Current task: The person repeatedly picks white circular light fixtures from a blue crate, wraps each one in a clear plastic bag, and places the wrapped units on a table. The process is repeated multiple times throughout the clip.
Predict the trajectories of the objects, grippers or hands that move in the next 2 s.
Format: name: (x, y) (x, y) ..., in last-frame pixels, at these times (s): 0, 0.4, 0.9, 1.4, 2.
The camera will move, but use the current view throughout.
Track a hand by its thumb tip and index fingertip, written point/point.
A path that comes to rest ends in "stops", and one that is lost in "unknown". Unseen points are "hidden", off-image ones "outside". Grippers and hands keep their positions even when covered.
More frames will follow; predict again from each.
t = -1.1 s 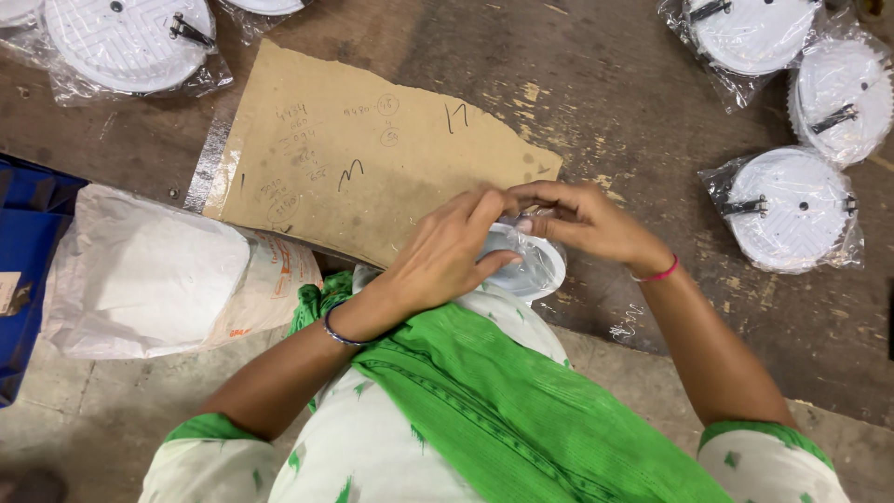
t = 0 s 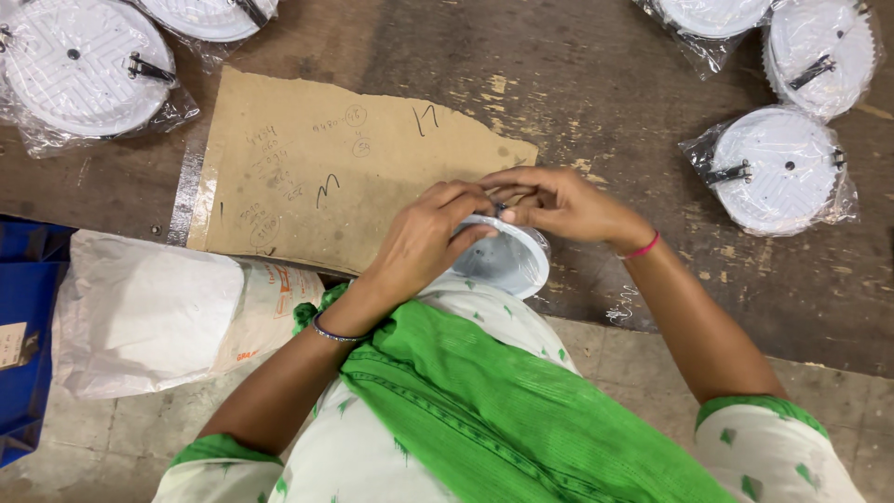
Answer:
white round light fixture in clear plastic bag: (499, 257) (479, 257) (526, 175) (650, 95) (652, 95)
left hand: (490, 235)/(486, 211) (474, 237)/(467, 213) (408, 204)/(384, 158) (319, 224)/(297, 197) (333, 212)/(318, 186)
right hand: (507, 220)/(484, 186) (491, 218)/(473, 203) (580, 149)/(588, 122) (700, 103)/(720, 75) (695, 188)/(725, 142)

